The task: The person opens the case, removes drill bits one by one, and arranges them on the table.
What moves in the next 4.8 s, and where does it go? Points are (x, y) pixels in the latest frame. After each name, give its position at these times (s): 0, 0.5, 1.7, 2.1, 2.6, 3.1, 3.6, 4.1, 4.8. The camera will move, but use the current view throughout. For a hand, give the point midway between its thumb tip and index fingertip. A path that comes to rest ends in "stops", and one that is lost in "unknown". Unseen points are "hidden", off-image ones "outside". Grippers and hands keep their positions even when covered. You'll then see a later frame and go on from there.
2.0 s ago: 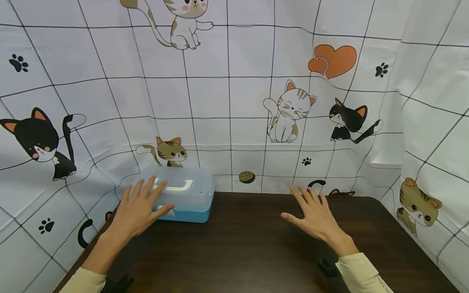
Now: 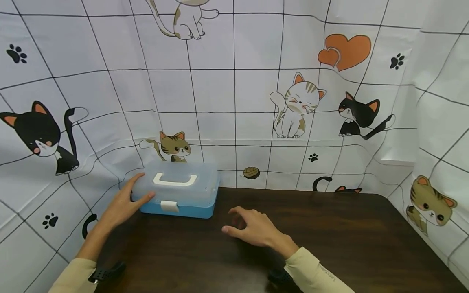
right hand: (223, 220) (195, 221) (175, 208) (173, 205) (170, 206) stops

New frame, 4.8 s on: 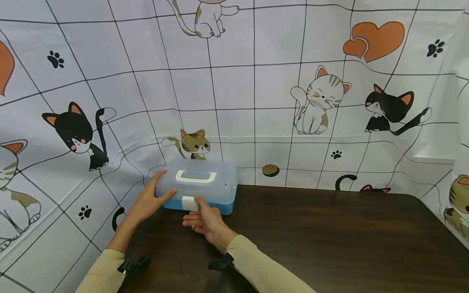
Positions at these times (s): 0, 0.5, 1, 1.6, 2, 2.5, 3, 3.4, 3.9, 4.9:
right hand: (190, 203) (189, 203) (189, 201) (188, 200) (188, 201) (189, 205) (192, 207) (192, 210) (193, 212) (198, 211)

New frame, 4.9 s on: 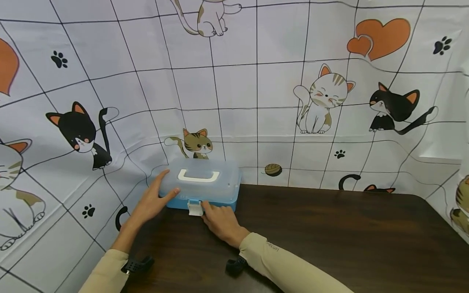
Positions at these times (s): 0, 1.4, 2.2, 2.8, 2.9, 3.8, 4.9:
blue plastic case with clear lid: (200, 186) (199, 186) (200, 186) (201, 186) (203, 187) (219, 191) (229, 199)
left hand: (172, 179) (172, 183) (170, 183) (172, 183) (173, 184) (187, 191) (192, 189)
right hand: (200, 211) (227, 180) (227, 187) (229, 188) (230, 188) (249, 192) (265, 190)

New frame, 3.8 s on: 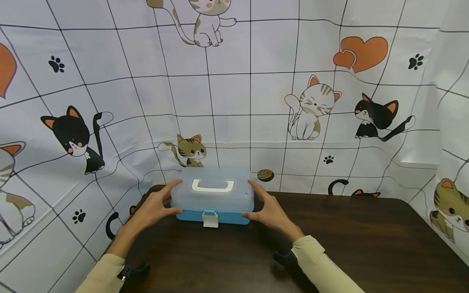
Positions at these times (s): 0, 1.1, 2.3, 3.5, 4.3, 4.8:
blue plastic case with clear lid: (213, 196) (223, 203) (228, 223) (230, 235) (234, 246) (236, 248)
left hand: (180, 196) (186, 194) (184, 183) (182, 178) (188, 183) (192, 190)
right hand: (243, 197) (257, 194) (272, 186) (274, 181) (273, 187) (272, 194)

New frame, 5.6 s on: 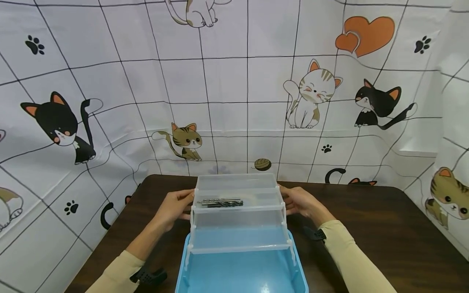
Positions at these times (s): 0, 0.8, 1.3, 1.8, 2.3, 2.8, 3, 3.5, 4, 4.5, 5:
black and silver drill bit: (222, 203) (222, 203) (222, 203) (222, 203) (222, 203) (222, 201) (223, 200) (224, 198) (226, 197) (235, 192) (260, 178)
right hand: (272, 191) (272, 196) (277, 183) (250, 182) (233, 199) (233, 202) (234, 202) (235, 199) (240, 197) (249, 190) (275, 178)

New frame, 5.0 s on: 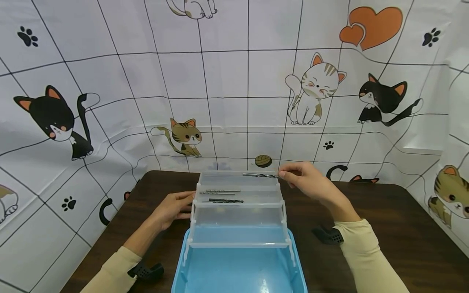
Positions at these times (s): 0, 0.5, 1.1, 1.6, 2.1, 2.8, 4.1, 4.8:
black and silver drill bit: (260, 175) (295, 172) (313, 186) (315, 192) (316, 194) (315, 194) hidden (316, 195)
right hand: (275, 175) (307, 173) (323, 186) (325, 192) (326, 194) (323, 195) (276, 172) (240, 189)

